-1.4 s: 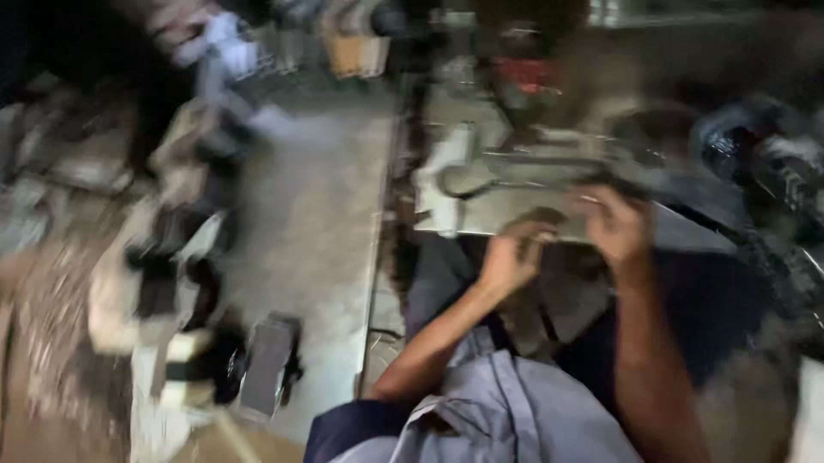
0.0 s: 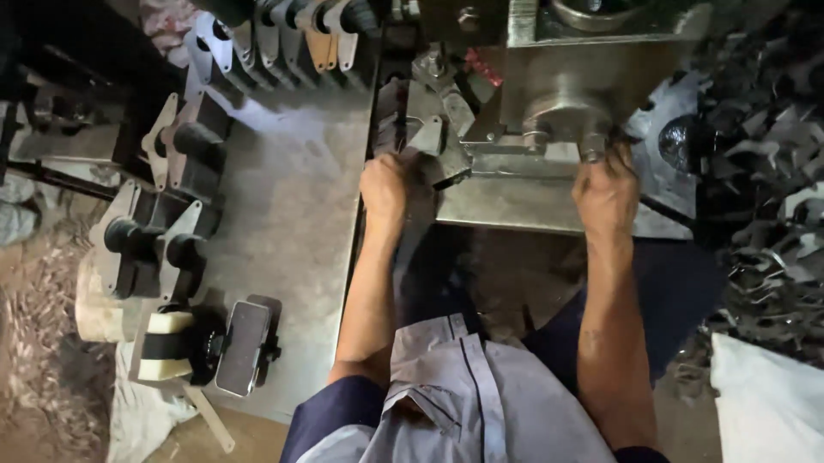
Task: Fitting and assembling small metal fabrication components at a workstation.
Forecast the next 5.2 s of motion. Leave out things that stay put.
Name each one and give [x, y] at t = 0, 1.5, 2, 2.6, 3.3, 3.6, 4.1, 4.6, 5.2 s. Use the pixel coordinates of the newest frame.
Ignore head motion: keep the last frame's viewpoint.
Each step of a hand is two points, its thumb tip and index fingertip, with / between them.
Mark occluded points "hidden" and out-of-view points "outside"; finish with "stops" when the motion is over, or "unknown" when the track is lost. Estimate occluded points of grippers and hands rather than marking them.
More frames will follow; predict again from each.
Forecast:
notched metal bracket plate: [415, 161] [480, 179] [480, 165] [506, 163] [508, 185] [504, 163] [512, 162] [533, 152] hidden
notched metal bracket plate: hidden [391, 168] [391, 168] [391, 168] [391, 168] [391, 168] [411, 144] [395, 153] [484, 181]
left hand: [395, 165]/[391, 174] [492, 171]/[492, 184] [484, 205]/[481, 200] [488, 174]/[490, 158] [492, 180]/[499, 173] [483, 206]/[489, 205] [423, 170]/[403, 153] [389, 160]/[374, 172] [484, 172]/[478, 199]
right hand: [585, 158]/[588, 136] [514, 184]/[506, 200] [511, 180]/[505, 204] [551, 177]/[536, 162] [520, 210]/[511, 197] [536, 190]/[517, 169] [536, 187]/[523, 173] [559, 157]/[572, 143] [546, 206]/[538, 202]

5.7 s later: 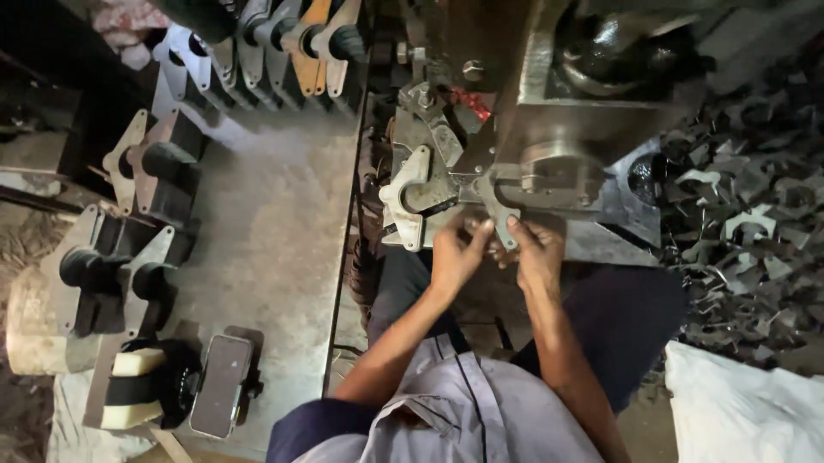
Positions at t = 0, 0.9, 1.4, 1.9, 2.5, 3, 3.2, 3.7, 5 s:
notched metal bracket plate: [491, 198] [515, 206] [519, 183] [545, 185] hidden hidden hidden hidden hidden
notched metal bracket plate: [394, 195] [394, 195] [394, 195] [399, 175] [491, 203] [483, 193] [507, 200] [505, 206] [583, 226]
notched metal bracket plate: hidden hidden hidden hidden [392, 193] [392, 193] [392, 193] [392, 193] [409, 188]
left hand: [490, 224]/[480, 228] [496, 210]/[505, 204] [454, 201]/[455, 187] [393, 185]/[377, 198] [484, 190]/[479, 211] [476, 236]/[464, 236] [492, 231]/[476, 200] [500, 205]/[508, 194] [404, 192]/[390, 194]
right hand: [512, 221]/[505, 224] [515, 234]/[504, 230] [545, 214]/[530, 199] [567, 192]/[572, 180] [509, 241]/[500, 239] [512, 218]/[504, 223] [558, 220]/[524, 234] [539, 238]/[529, 235] [590, 211]/[595, 205]

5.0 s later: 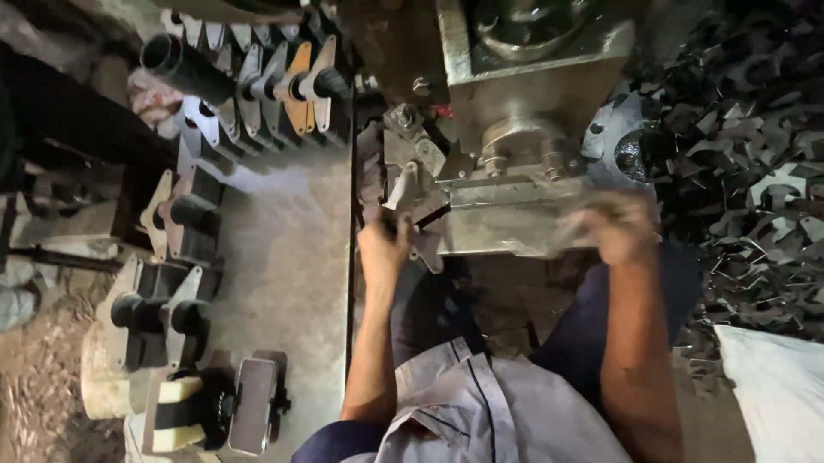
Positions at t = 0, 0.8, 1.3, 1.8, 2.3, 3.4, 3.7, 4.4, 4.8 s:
notched metal bracket plate: [403, 212] [481, 216] [510, 207] [502, 212] [519, 198] hidden hidden hidden hidden
notched metal bracket plate: hidden [395, 221] [395, 221] [395, 221] [413, 203] [490, 216] [483, 206] [502, 226] [506, 196]
left hand: [403, 217]/[390, 220] [474, 218]/[470, 233] [500, 226]/[501, 206] [480, 228]/[489, 219] [406, 213]/[382, 206] [482, 196]/[480, 221] [480, 221]/[476, 234] [480, 205]/[482, 207] [465, 223]/[469, 212]
right hand: [578, 209]/[582, 203] [504, 232]/[501, 236] [550, 213]/[533, 206] [520, 218]/[513, 214] [529, 214]/[554, 173] [509, 239]/[502, 243] [510, 227]/[504, 232] [560, 227]/[535, 217] [532, 211]/[523, 203]

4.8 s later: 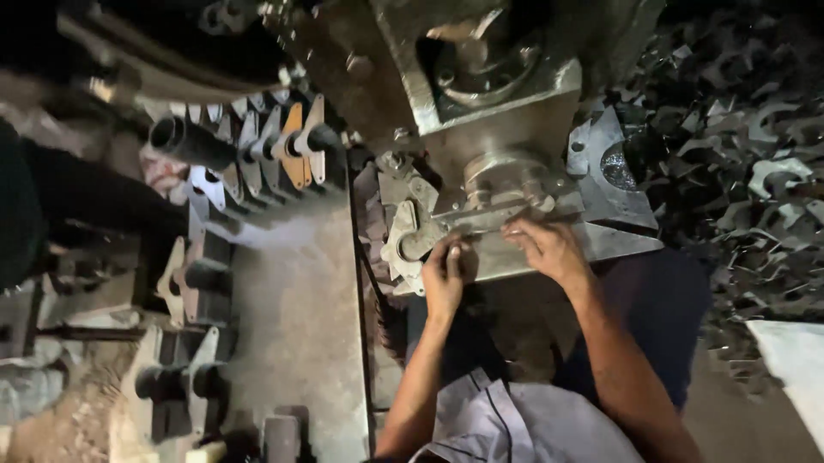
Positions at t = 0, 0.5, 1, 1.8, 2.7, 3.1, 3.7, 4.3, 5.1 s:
notched metal bracket plate: [489, 219] [490, 216] [629, 194] hidden hidden hidden hidden hidden hidden
notched metal bracket plate: [393, 247] [400, 232] [450, 258] [473, 230] [503, 226] [494, 220] [527, 205] hidden hidden
notched metal bracket plate: hidden hidden [396, 243] [396, 243] [396, 243] [396, 243] [396, 241] [486, 234] [498, 226]
left hand: [455, 248]/[458, 237] [398, 240]/[385, 261] [440, 254]/[438, 265] [459, 235]/[455, 244] [480, 238]/[487, 222] [430, 250]/[420, 237] [388, 251]/[384, 258] [476, 222]/[475, 240] [483, 236]/[480, 219]
right hand: [517, 230]/[507, 224] [515, 225]/[534, 188] [655, 187]/[642, 178] [496, 243]/[494, 248] [514, 239]/[502, 239] [519, 234]/[507, 228] [540, 213]/[545, 206] [506, 261]/[503, 267] [535, 225]/[518, 220]

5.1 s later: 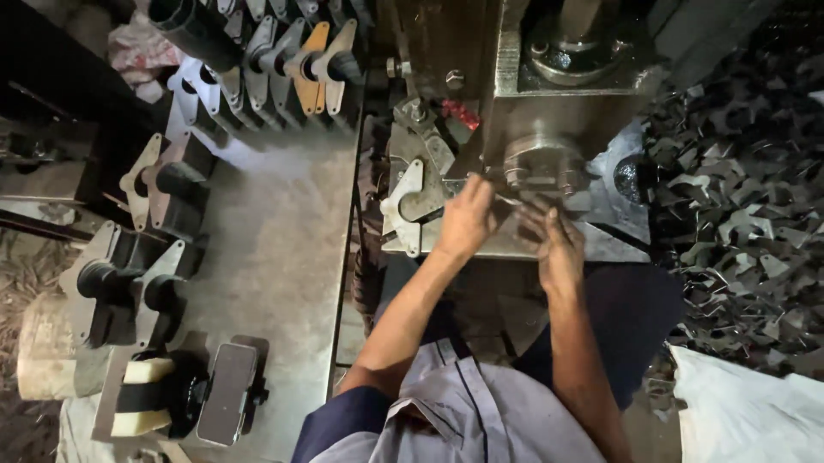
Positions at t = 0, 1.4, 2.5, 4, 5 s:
notched metal bracket plate: [510, 202] [534, 194] hidden hidden hidden
notched metal bracket plate: [393, 206] [393, 200] [487, 205] [514, 202] hidden
notched metal bracket plate: hidden hidden [395, 210] [407, 201] [496, 213]
left hand: [491, 209]/[494, 190] [388, 209]/[381, 221] [475, 234]/[468, 241] [405, 204]/[386, 221] [484, 192]/[479, 215]
right hand: [552, 208]/[532, 200] [557, 202]/[563, 193] [516, 223]/[508, 227] [546, 217]/[560, 191] [514, 228]/[508, 234]

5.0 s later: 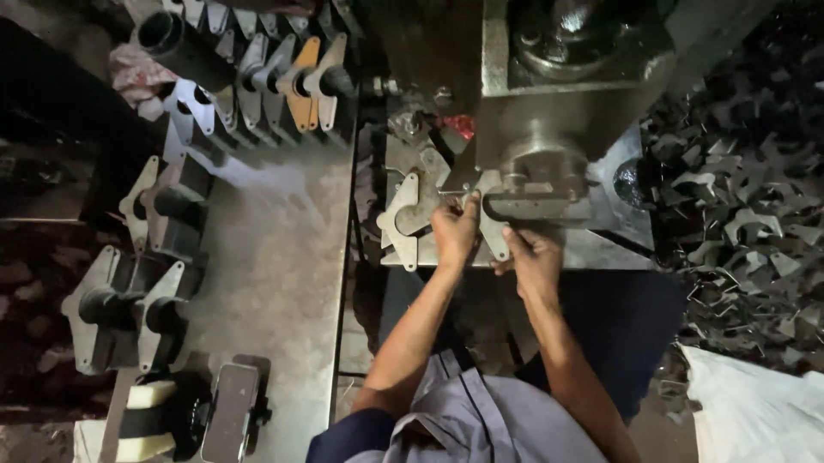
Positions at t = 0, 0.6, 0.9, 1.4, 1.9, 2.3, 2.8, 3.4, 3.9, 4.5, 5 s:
notched metal bracket plate: [487, 212] [477, 209] [501, 216] [497, 204] [505, 203] [554, 207] hidden hidden hidden hidden hidden
notched metal bracket plate: [390, 220] [390, 220] [390, 220] [390, 220] [396, 206] [430, 229] [491, 213] [503, 214] [492, 227] [503, 200] [536, 192]
notched metal bracket plate: hidden hidden hidden hidden hidden [396, 211] [396, 211] [396, 211] [396, 211] [396, 211] [396, 241]
left hand: [474, 191]/[470, 215] [470, 237]/[453, 210] [479, 213]/[477, 207] [456, 226]/[459, 214] [400, 212]/[382, 226] [416, 227]/[407, 235] [479, 193]/[471, 215] [485, 251]/[474, 230] [477, 204]/[483, 203] [409, 204]/[396, 192] [391, 214]/[382, 220]
right hand: [505, 227]/[500, 233] [527, 215]/[508, 228] [552, 223]/[522, 210] [535, 228]/[517, 217] [531, 210]/[558, 196] [548, 209]/[559, 217] [508, 234]/[501, 240] [566, 223]/[518, 238] [545, 241]/[528, 222] [536, 223]/[519, 208] [551, 196]/[558, 190]

